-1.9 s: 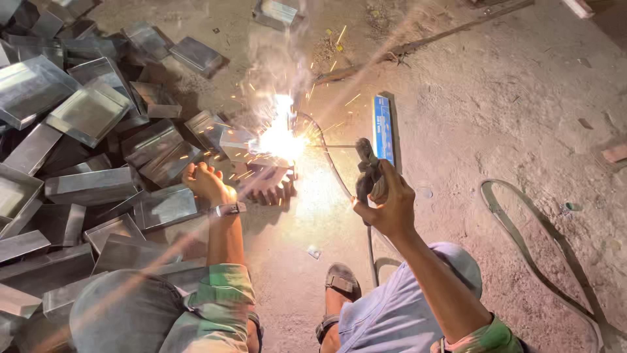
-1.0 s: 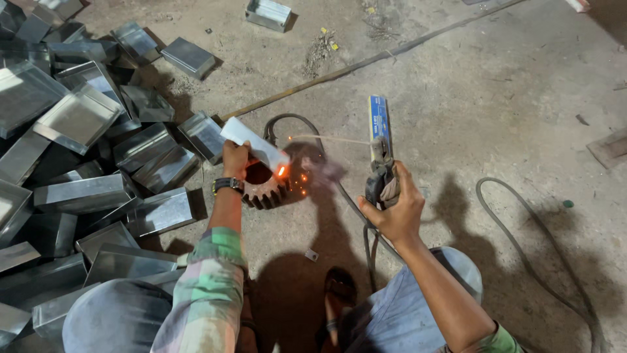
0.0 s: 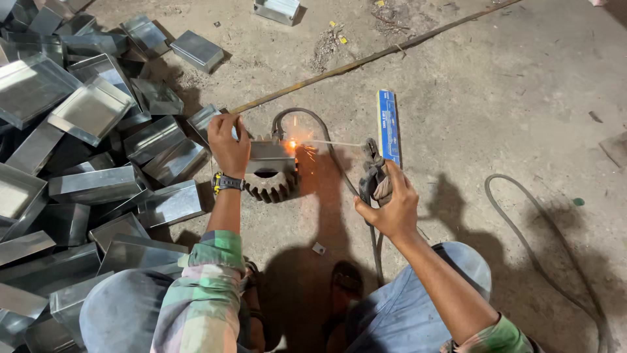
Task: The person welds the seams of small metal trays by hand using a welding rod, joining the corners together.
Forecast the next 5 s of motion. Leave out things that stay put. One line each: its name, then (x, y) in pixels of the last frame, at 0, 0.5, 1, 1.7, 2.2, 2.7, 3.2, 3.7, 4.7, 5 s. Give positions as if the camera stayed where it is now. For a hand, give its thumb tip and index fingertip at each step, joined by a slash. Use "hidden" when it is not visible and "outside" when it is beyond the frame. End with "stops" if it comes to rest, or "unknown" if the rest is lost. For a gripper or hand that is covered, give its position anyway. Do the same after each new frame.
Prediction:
electrode holder with welding rod: (373, 176) (363, 185) (401, 176) (399, 169) (339, 188) (367, 182) (363, 177) (364, 174) (391, 154) (387, 159)
left hand: (239, 121)/(237, 118) (269, 162)/(264, 137) (268, 161)/(266, 146) (270, 162)/(266, 145) (270, 158)/(266, 135) (227, 114)/(218, 104) (204, 114)/(198, 107) (209, 118)/(203, 113) (257, 176)/(257, 166) (253, 164)/(254, 155)
right hand: (359, 198)/(387, 159) (353, 204)/(374, 163) (393, 164)/(399, 155) (394, 165)/(394, 157) (337, 209)/(352, 171) (352, 201)/(378, 159) (352, 201)/(377, 160) (353, 199)/(372, 160) (371, 171)/(397, 142) (368, 179)/(396, 147)

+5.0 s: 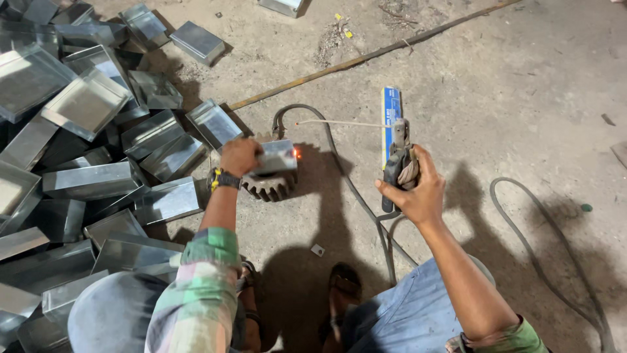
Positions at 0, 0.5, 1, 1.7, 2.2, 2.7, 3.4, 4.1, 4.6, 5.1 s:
electrode holder with welding rod: (398, 162) (392, 167) (391, 167) (393, 165) (401, 161) (396, 165) (392, 169) (388, 172) stops
small galvanized metal tray: (263, 158) (264, 145) (267, 144) (265, 145) (264, 148) (261, 169) (259, 143) stops
left hand: (260, 162)/(262, 152) (264, 144)/(261, 135) (264, 141)/(262, 135) (264, 142)/(261, 135) (265, 148)/(259, 137) (273, 164)/(274, 166) (251, 134)/(251, 142) (203, 143)/(193, 146) stops
right hand: (378, 182)/(408, 149) (372, 183)/(401, 152) (371, 183)/(397, 151) (373, 181)/(399, 148) (379, 175)/(409, 147) (374, 181)/(402, 154) (375, 185)/(401, 156) (370, 191)/(397, 156) (368, 192)/(395, 157) (372, 196)/(389, 161)

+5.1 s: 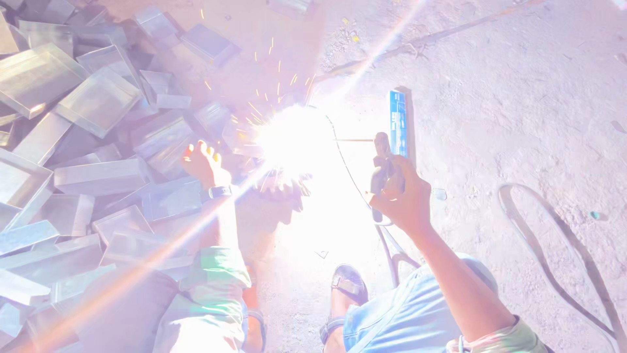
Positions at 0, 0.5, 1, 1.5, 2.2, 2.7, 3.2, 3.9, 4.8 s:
electrode holder with welding rod: (384, 174) (381, 172) (388, 171) (395, 169) (380, 175) (379, 172) (378, 172) (394, 163) (462, 157)
small galvanized metal tray: (257, 140) (257, 140) (253, 140) (252, 141) (257, 153) (257, 153) (257, 153) (257, 153) (294, 131)
left hand: (201, 142)/(188, 145) (202, 143)/(190, 148) (217, 143)/(212, 145) (251, 131)/(245, 135) (233, 115)/(231, 114) (202, 98)/(200, 99) (203, 99)/(202, 99) (249, 135)/(239, 117) (276, 153)/(272, 126)
right hand: (371, 195)/(388, 160) (364, 192)/(386, 158) (369, 187)/(396, 154) (375, 185)/(405, 156) (362, 191)/(391, 157) (363, 192)/(388, 158) (362, 192)/(384, 156) (373, 179)/(403, 149) (441, 156)/(470, 144)

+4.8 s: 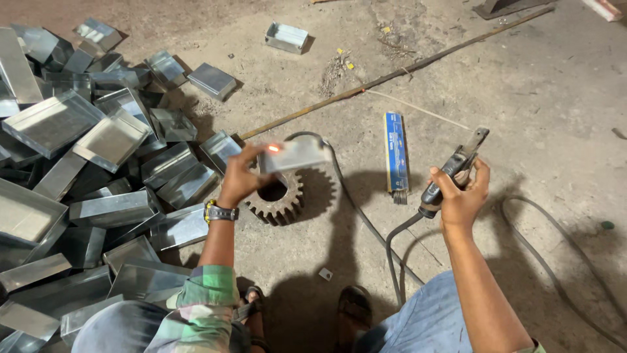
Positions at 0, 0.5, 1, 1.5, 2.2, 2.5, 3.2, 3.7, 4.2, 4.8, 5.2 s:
electrode holder with welding rod: (457, 169) (463, 176) (435, 177) (426, 175) (420, 177) (398, 183) (382, 186) (374, 191) stops
small galvanized metal tray: (294, 154) (295, 132) outside hidden hidden hidden hidden hidden hidden hidden hidden
small galvanized metal tray: (180, 227) (180, 227) (180, 227) (180, 227) (208, 243) (213, 192) (261, 165) stops
left hand: (278, 176)/(274, 151) (279, 134)/(277, 127) (216, 183)/(204, 173) (214, 254)/(205, 254) (238, 241)/(237, 237) (206, 176)/(202, 183) (229, 171)/(229, 177) (198, 181)/(192, 181) stops
right hand: (436, 170)/(464, 156) (444, 175)/(473, 162) (416, 181)/(444, 164) (407, 182)/(435, 163) (401, 187)/(429, 165) (379, 198)/(406, 171) (368, 206)/(393, 171) (361, 211)/(388, 171) (357, 213)/(373, 181) (361, 213)/(385, 172) (360, 215)/(386, 173)

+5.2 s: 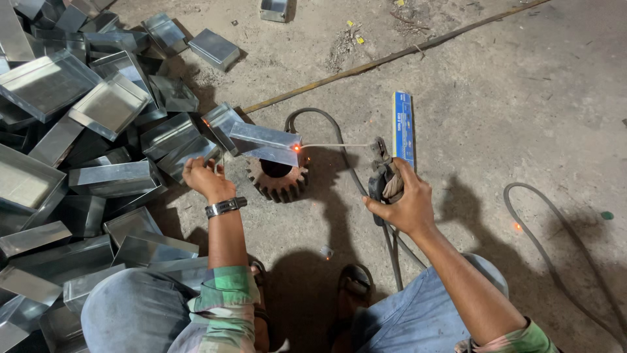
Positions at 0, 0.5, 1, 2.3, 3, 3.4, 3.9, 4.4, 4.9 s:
electrode holder with welding rod: (383, 178) (389, 178) (382, 177) (384, 176) (384, 178) (387, 174) (393, 176) (395, 175) (387, 180)
small galvanized metal tray: (265, 144) (265, 144) (265, 144) (265, 144) (265, 144) (265, 144) (263, 148) (256, 157) (265, 160)
left hand: (200, 160)/(191, 160) (199, 160)/(193, 161) (200, 160)/(192, 159) (199, 162)/(193, 161) (202, 161)/(192, 160) (211, 158)/(207, 163) (250, 138)/(242, 135) (261, 141)/(265, 138) (251, 130)/(252, 125)
right hand: (367, 200)/(397, 158) (371, 199)/(389, 175) (367, 199)/(396, 158) (368, 198)/(398, 158) (367, 197)/(392, 161) (371, 195)/(389, 161) (371, 195)/(401, 160) (377, 193)/(405, 159) (369, 200)/(397, 162)

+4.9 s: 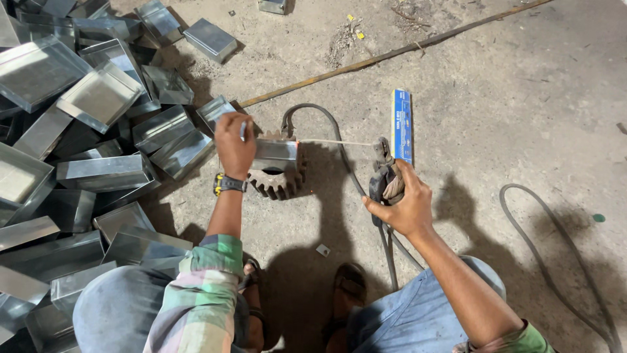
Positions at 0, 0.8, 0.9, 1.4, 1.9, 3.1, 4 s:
electrode holder with welding rod: (385, 178) (381, 179) (381, 179) (380, 179) (397, 172) (387, 177) (379, 181)
small galvanized metal tray: (265, 155) (265, 155) (265, 155) (265, 155) (265, 152) (254, 149) (258, 142)
left hand: (249, 124)/(249, 119) (210, 107)/(210, 102) (210, 109)/(210, 103) (210, 105)/(211, 100) (260, 143)/(253, 127) (249, 140)/(250, 141) (248, 135)/(250, 143)
right hand: (367, 198)/(396, 160) (364, 200)/(390, 163) (363, 200)/(391, 162) (366, 201)/(381, 166) (375, 189)/(405, 154) (367, 196)/(398, 161) (361, 201)/(394, 163)

